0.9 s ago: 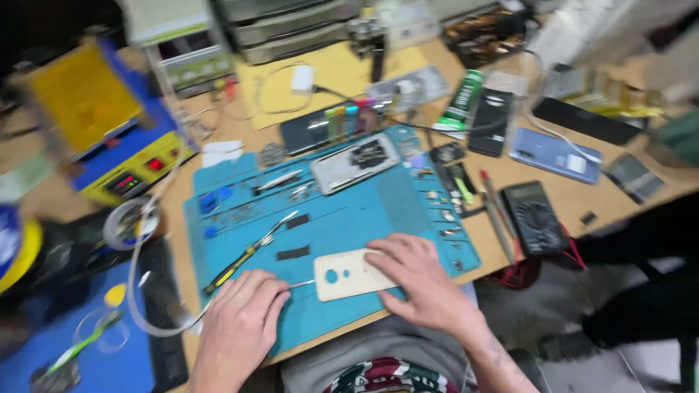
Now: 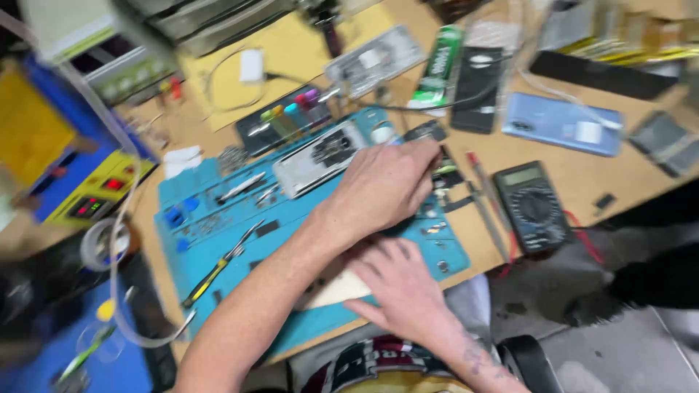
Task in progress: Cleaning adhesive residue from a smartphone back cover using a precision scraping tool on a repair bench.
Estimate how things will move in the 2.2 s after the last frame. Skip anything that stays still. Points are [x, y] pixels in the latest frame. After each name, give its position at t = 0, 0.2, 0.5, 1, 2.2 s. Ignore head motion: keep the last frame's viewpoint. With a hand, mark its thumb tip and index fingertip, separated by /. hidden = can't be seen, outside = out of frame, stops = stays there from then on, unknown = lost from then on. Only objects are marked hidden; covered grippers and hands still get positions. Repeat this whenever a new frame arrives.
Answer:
white phone back cover: [341, 284] [333, 279] [327, 277] stops
light green toothbrush: [442, 167] [295, 246] [260, 279] [280, 248] [270, 271]
left hand: [418, 179]/[420, 170] [298, 237]/[303, 243] [255, 281]/[256, 287] [266, 254]/[278, 259] [250, 290]/[265, 285]
right hand: [343, 303]/[352, 264] [342, 308]/[342, 265] [346, 306]/[340, 272] [341, 301]/[345, 278] [344, 298]/[338, 277]

